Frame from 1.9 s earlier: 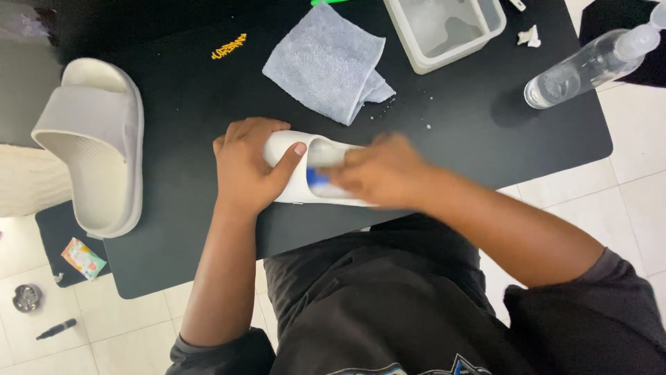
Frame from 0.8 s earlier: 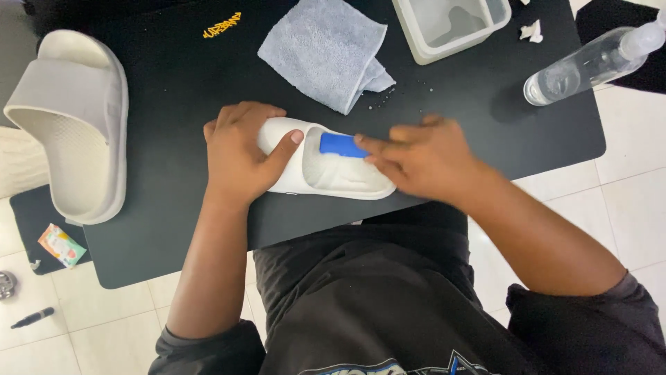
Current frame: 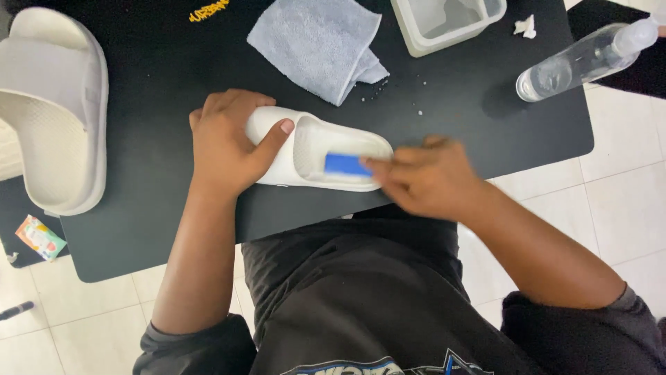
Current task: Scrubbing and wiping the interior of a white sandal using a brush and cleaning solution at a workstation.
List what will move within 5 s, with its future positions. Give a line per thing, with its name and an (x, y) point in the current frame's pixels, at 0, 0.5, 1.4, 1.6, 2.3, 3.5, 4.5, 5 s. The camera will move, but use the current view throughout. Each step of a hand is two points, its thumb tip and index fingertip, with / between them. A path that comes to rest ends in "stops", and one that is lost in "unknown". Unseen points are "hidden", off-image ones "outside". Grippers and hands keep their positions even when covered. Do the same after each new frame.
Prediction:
blue and red scrub brush: (360, 167) (428, 114) (442, 85) (425, 75) (443, 88) stops
gray-blue cloth: (316, 44) (316, 44) (316, 44) (316, 44) (335, 71) (355, 138) (350, 140) (364, 144)
left hand: (290, 121)/(274, 107) (290, 123)/(275, 107) (290, 124)/(272, 108) (287, 126)/(271, 110) (278, 128)/(264, 111) (279, 131)/(267, 113) stops
right hand: (377, 176)/(367, 171) (438, 123)/(440, 106) (459, 105)/(450, 99) (414, 102)/(410, 89) (370, 82)/(355, 37) (295, 167)/(290, 174) (333, 177)/(309, 177) (373, 172)/(369, 179)

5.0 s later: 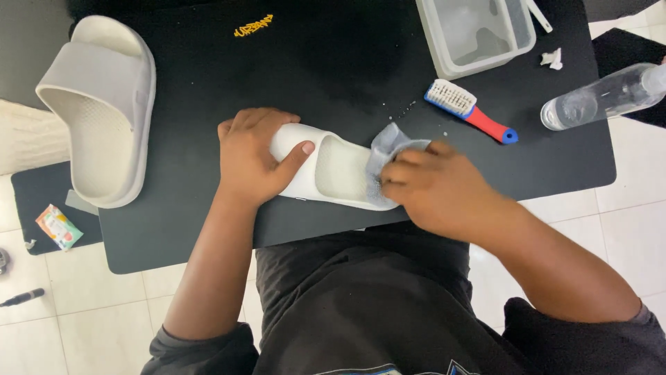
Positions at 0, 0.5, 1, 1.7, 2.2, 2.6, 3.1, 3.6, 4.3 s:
gray-blue cloth: (389, 158) (379, 151) (394, 154) (401, 154) (378, 140) (387, 155) (372, 150) (376, 143) (399, 153)
right hand: (396, 186)/(391, 192) (353, 192)/(325, 192) (395, 185)/(393, 192) (405, 185)/(402, 194) (366, 175)/(323, 172) (386, 196)/(367, 188) (393, 186)/(361, 171) (323, 175)/(315, 178) (390, 203)/(375, 194)

